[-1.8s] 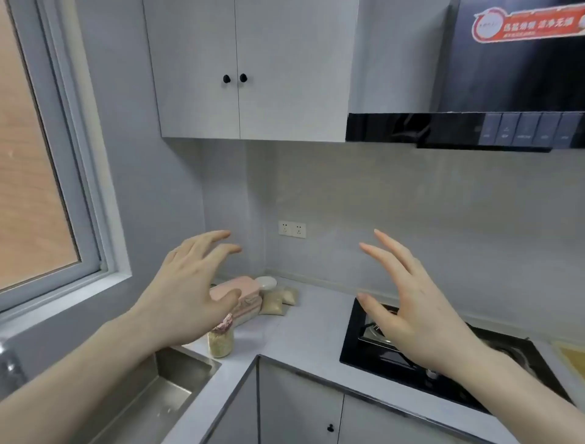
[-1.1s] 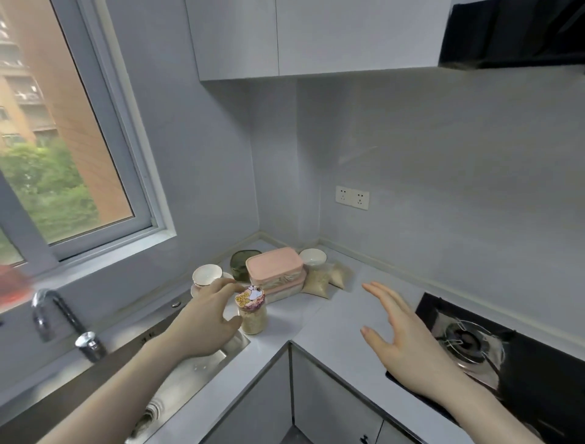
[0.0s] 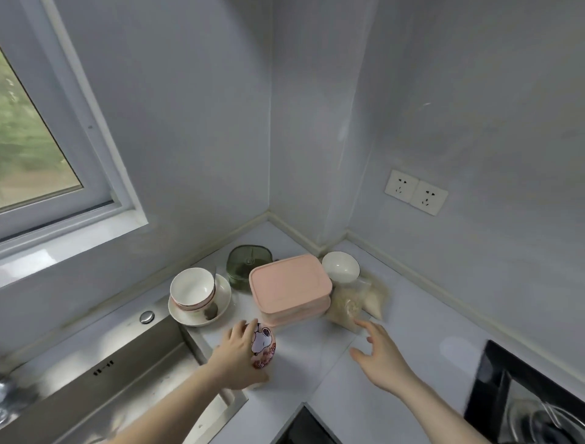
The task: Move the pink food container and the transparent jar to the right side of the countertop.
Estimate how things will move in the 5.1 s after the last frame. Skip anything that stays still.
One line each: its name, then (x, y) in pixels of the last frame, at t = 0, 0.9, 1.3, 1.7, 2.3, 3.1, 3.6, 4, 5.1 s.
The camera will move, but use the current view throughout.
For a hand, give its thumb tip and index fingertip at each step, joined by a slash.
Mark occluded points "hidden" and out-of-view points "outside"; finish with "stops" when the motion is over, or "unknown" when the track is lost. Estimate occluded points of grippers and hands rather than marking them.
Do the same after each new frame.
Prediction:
clear jar with cartoon lid: (262, 349) (264, 351) (264, 352) (264, 350) (389, 443) hidden hidden hidden hidden
clear bag of oat flakes: (344, 308) (344, 308) (343, 309) (360, 329) outside hidden hidden hidden hidden
left hand: (268, 376)/(255, 318) (269, 364)/(258, 318) (267, 365)/(256, 319) (267, 365)/(261, 323) outside/(410, 417) unknown
right hand: (353, 349)/(355, 321) (351, 286)/(355, 275) (356, 292)/(356, 296) (371, 324)/(376, 338) outside unknown

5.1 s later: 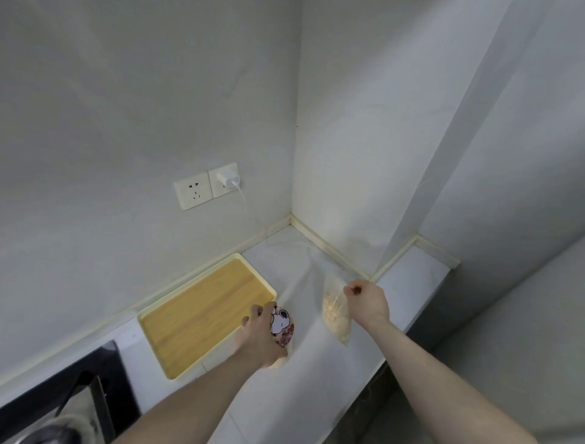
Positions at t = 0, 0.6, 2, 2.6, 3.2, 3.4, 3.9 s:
clear jar with cartoon lid: (281, 334) (293, 307) (304, 282) (326, 272) hidden hidden hidden
clear bag of oat flakes: (335, 309) (354, 271) (359, 274) (359, 274) hidden hidden hidden
left hand: (285, 353)/(274, 304) (296, 324)/(288, 285) (232, 324)/(237, 289) (200, 369)/(207, 326) unknown
right hand: (349, 288)/(346, 296) (376, 265)/(369, 261) (302, 287)/(301, 264) (289, 291)/(277, 267) outside unknown

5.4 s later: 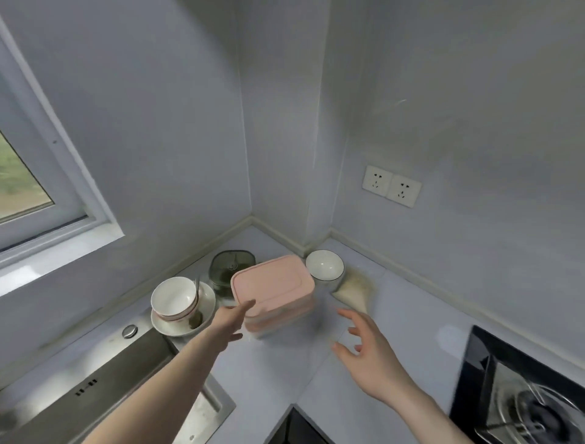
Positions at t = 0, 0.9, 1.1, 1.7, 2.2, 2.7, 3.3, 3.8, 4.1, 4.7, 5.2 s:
pink-lidded food container: (272, 286) (275, 285) (276, 285) (312, 351) (340, 359) (338, 359) (333, 369) (335, 374) (343, 381) (360, 399) outside
pink-lidded food container: (281, 320) (281, 320) (281, 320) (281, 320) (274, 299) (275, 300) (252, 346) (253, 348) (254, 360) (258, 380) (369, 419)
left hand: (254, 301)/(245, 311) (252, 295)/(251, 304) (252, 296)/(245, 305) (267, 320)/(270, 331) (260, 307)/(248, 321) (253, 321)/(248, 329) (211, 366)/(200, 367) (248, 356)/(225, 316) (248, 365)/(229, 325) (245, 378)/(232, 376) (367, 436)/(342, 438)
right hand: (336, 341)/(336, 309) (341, 335)/(341, 308) (341, 337)/(340, 309) (338, 353)/(336, 350) (364, 367)/(365, 369) (362, 366)/(363, 365) (358, 374)/(358, 372) (358, 380)/(359, 377) (367, 390)/(367, 387) (385, 417)/(385, 414) outside

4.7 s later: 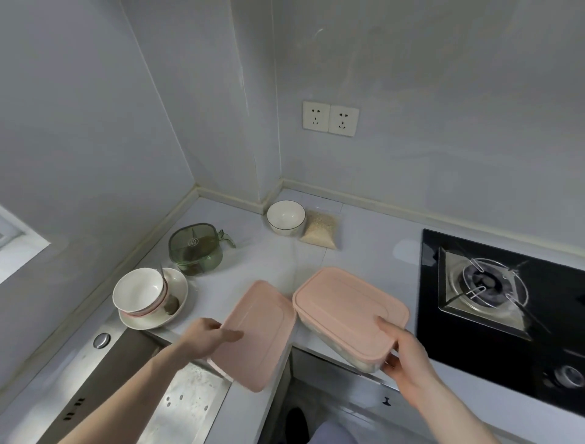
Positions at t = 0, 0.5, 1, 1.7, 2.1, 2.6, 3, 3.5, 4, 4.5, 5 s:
pink-lidded food container: (350, 317) (511, 383) outside outside outside outside outside outside outside outside outside
pink-lidded food container: (255, 335) (418, 368) outside outside outside outside outside outside outside outside outside
left hand: (243, 336)/(229, 340) (364, 341)/(343, 351) outside outside outside outside outside outside outside outside outside
right hand: (375, 321)/(374, 320) (543, 408)/(532, 399) outside outside outside outside outside outside outside outside outside

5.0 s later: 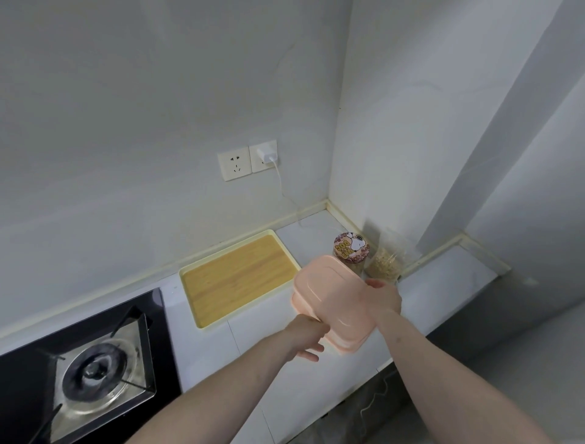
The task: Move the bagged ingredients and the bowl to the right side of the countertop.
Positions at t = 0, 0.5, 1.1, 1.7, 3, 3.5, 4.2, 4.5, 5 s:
left hand: (326, 325)/(320, 326) (194, 353)/(198, 340) outside unknown
right hand: (366, 290)/(365, 280) (274, 292)/(265, 276) outside unknown

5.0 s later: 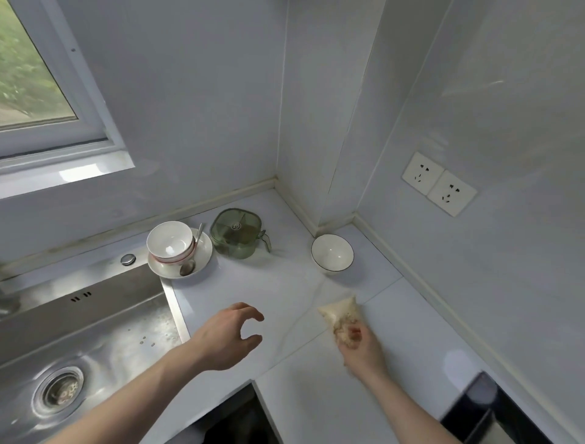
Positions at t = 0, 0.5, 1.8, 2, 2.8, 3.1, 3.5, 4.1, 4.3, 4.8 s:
clear bag of pale grains: (343, 320) (347, 326) (233, 333) (235, 334) (237, 335) (236, 338) (246, 355) outside outside hidden
white bowl with dark rim: (333, 254) (333, 254) (333, 254) (334, 255) (317, 303) (307, 343) (320, 401) outside outside hidden
left hand: (262, 332)/(265, 315) (256, 346)/(261, 327) (215, 313)/(214, 319) (215, 311)/(218, 315) (224, 316)/(225, 317) (224, 319)/(221, 326) (237, 341)/(229, 350) outside outside unknown
right hand: (339, 346)/(349, 334) (361, 358)/(359, 358) (326, 283)/(324, 287) (328, 270)/(326, 278) (326, 323)/(319, 323) (318, 368)/(309, 364) outside/(323, 432) outside unknown

